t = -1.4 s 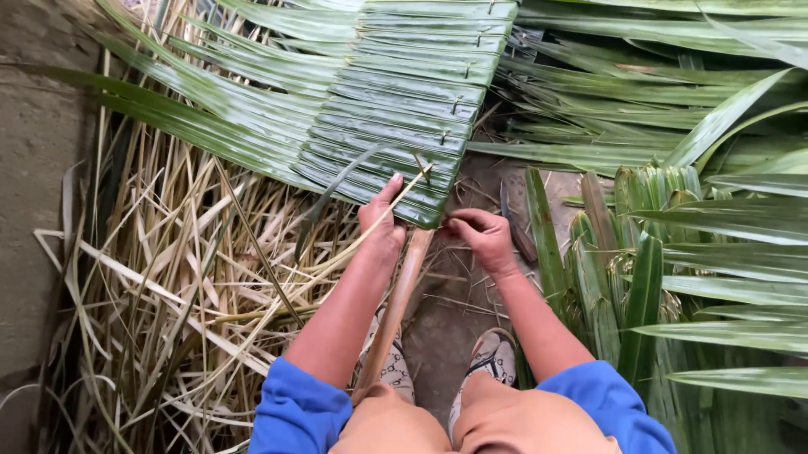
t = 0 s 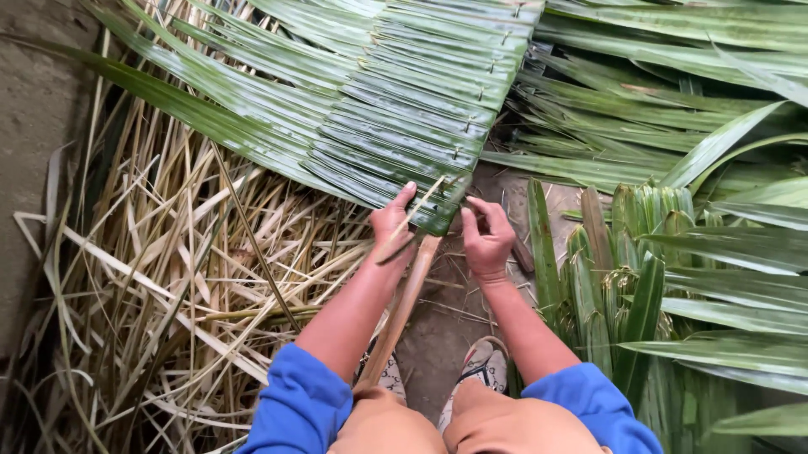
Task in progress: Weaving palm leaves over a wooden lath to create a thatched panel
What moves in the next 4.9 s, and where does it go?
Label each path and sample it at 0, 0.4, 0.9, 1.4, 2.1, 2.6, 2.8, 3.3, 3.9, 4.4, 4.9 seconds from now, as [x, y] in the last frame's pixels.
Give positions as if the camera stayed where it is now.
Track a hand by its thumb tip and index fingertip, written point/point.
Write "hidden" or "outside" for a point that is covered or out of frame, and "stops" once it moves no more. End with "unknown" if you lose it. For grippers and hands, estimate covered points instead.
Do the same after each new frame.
thin stitching strip: [401, 233] [436, 258] [425, 285] [500, 195] [468, 164] [464, 144] [478, 144] [479, 153] [468, 202] [467, 194] [461, 230]
left hand: [412, 184]/[402, 198] [418, 189]/[411, 203] [420, 193]/[409, 203] [434, 206]/[424, 213] [442, 204]/[432, 207] [447, 183]/[439, 190] [447, 184]/[439, 193] [448, 183]/[440, 195] [450, 184]/[439, 198] [444, 180]/[439, 200] [441, 178]/[433, 193]
right hand: [465, 210]/[467, 203] [457, 212]/[460, 211] [459, 292]/[456, 290] [525, 122]/[521, 116] [457, 141]/[457, 141] [457, 195]/[462, 185] [448, 195]/[450, 195] [437, 228]/[449, 199] [424, 267]/[430, 269] [432, 256]/[430, 248] [438, 256]/[435, 276]

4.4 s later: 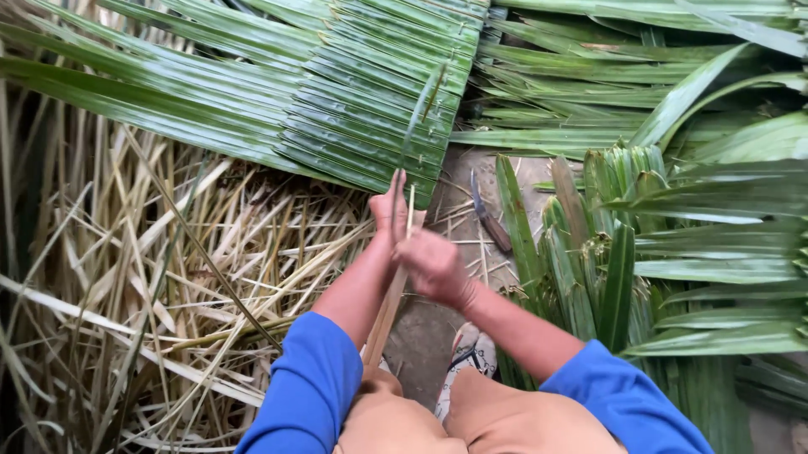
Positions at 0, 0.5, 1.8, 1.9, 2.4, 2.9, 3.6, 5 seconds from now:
thatched palm panel on wooden lath: [353, 95] [357, 91] [349, 71] [358, 65] [351, 92] stops
thin stitching strip: [404, 195] [387, 239] [441, 122] stops
long green palm leaves: hidden hidden hidden hidden [498, 295] [494, 304] [515, 306] [481, 242]
left hand: [405, 173]/[403, 193] [402, 171]/[397, 187] [411, 235]/[407, 222] [416, 223]/[413, 212] [501, 286]/[485, 265] [493, 283]/[483, 276] [497, 288]/[493, 283] [365, 202]/[362, 212]
right hand: [396, 255]/[393, 247] [401, 255]/[400, 276] [570, 348]/[579, 333] [580, 351]/[608, 332] [510, 363]/[530, 325] [569, 327]/[580, 310] [530, 294]/[534, 284] [461, 233]/[449, 215]

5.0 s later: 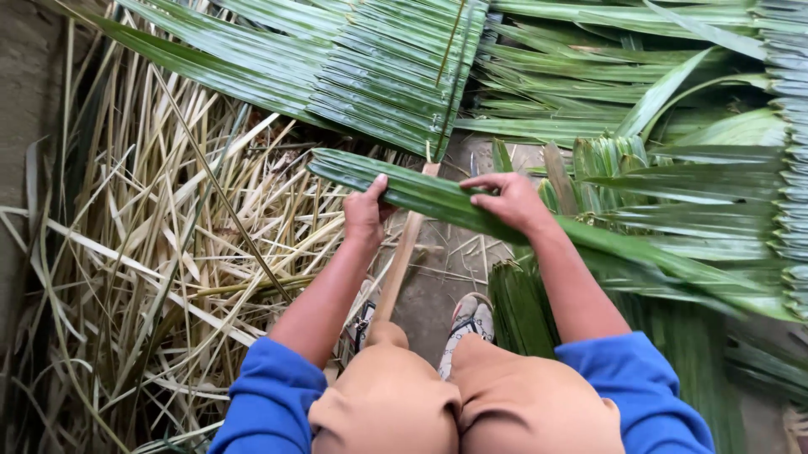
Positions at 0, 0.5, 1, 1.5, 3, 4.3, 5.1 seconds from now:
long green palm leaves: [492, 214] [443, 195] [441, 192] [439, 193] [451, 197] [315, 149] [293, 158]
left hand: [383, 175]/[378, 186] [363, 162]/[360, 173] [360, 159]/[356, 172] [364, 158]/[359, 170] [410, 184]/[403, 192] [365, 162]/[348, 162] [335, 154]/[328, 168]
right hand: [474, 203]/[463, 186] [438, 186]/[435, 175] [438, 185]/[433, 173] [437, 185]/[431, 173] [431, 183]/[439, 191] [428, 181]/[433, 182] [426, 182]/[430, 185]

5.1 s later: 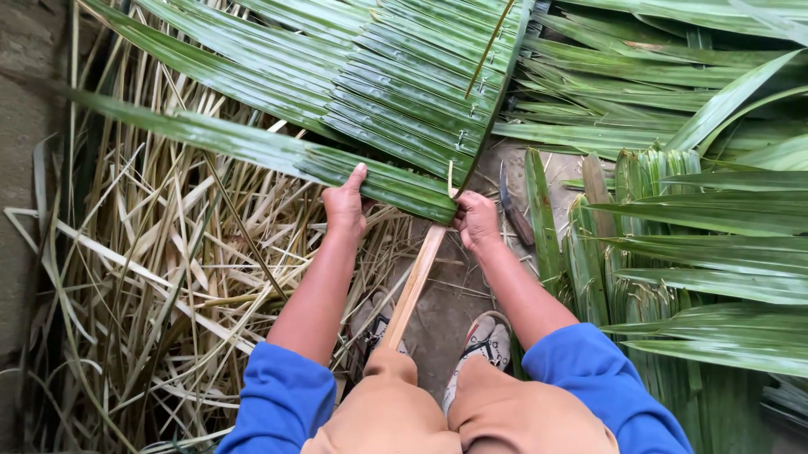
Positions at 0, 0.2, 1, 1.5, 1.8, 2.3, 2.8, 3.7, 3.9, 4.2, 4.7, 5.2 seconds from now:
thatched palm panel on wooden lath: [404, 82] [404, 82] [404, 82] [404, 82] [404, 82] [396, 97] [387, 92] stops
thin stitching strip: [495, 107] [495, 107] [495, 107] [495, 107] [495, 107] [495, 107] [483, 112] [464, 134] [442, 202] [426, 253] [406, 292] [376, 242]
long green palm leaves: [316, 164] [315, 196] [311, 200] [309, 170] [309, 165] [308, 153] [308, 150] [310, 151] [306, 153] [304, 150] stops
left hand: [359, 161]/[351, 174] [360, 183]/[350, 195] [357, 182]/[347, 198] [414, 183]/[401, 202] [422, 185]/[411, 193] [426, 172]/[409, 183] [428, 169]/[414, 179] [426, 167]/[411, 180] stops
right hand: [453, 192]/[458, 194] [463, 196]/[456, 203] [463, 194]/[457, 190] [463, 190]/[459, 189] [465, 182]/[459, 187] [451, 181]/[455, 180] [483, 149]/[486, 146] [485, 84]/[484, 90] [463, 158]/[463, 156] [450, 167]/[449, 167] [443, 175]/[442, 175] [439, 169]/[444, 171]

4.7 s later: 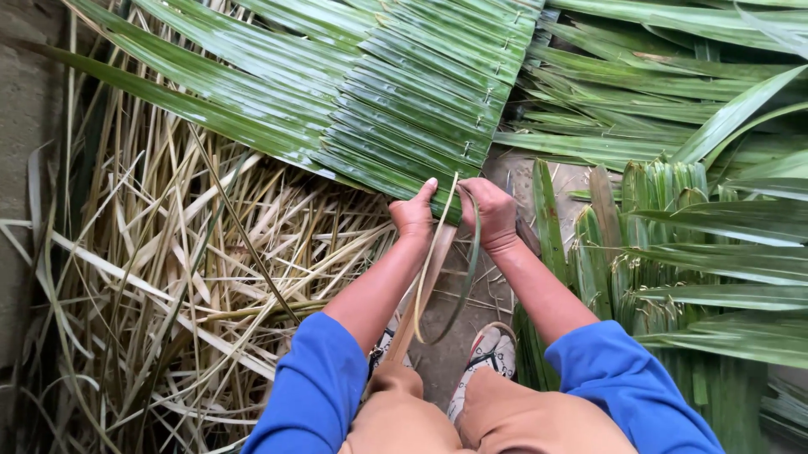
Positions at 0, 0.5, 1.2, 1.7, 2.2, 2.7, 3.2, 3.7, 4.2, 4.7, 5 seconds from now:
thatched palm panel on wooden lath: [404, 101] [400, 97] [395, 94] [396, 96] [392, 96] [391, 96] [398, 99] [406, 85] stops
thin stitching strip: [454, 309] [427, 258] [362, 250] [376, 241] [381, 241] [389, 238] [431, 227] [449, 235] [478, 197] [457, 166] [459, 161]
left hand: [437, 177]/[421, 189] [434, 179]/[418, 189] [422, 165]/[416, 180] [418, 166]/[411, 177] [420, 165]/[414, 178] [418, 169]/[406, 183] [426, 177]/[414, 191] [428, 180]/[416, 194] [435, 187]/[427, 198] [442, 197]/[437, 201] [442, 193]/[436, 199]
right hand: [459, 185]/[457, 185] [456, 178]/[461, 181] [456, 189]/[450, 177] [471, 220]/[467, 210] [460, 204]/[452, 207] [451, 202]/[444, 200] [450, 201]/[452, 192] [455, 209]/[456, 207] [503, 167]/[524, 131] [464, 140]/[461, 135] [459, 139]/[458, 135]

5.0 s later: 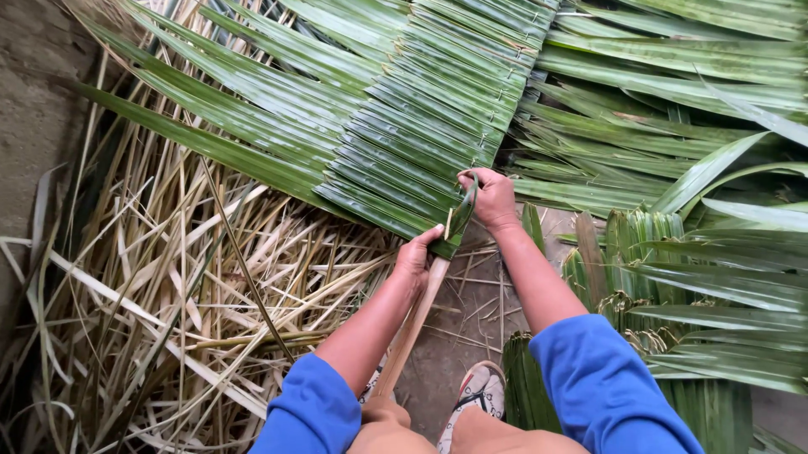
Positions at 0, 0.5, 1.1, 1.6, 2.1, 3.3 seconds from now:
thin stitching strip: [465, 208] [463, 213] [463, 199] [469, 197] [470, 196] [453, 228]
right hand: [460, 180]/[459, 176] [455, 187]/[456, 184] [449, 236]/[451, 236] [454, 235]/[456, 238] [452, 236]/[453, 240] [432, 278]/[432, 281]

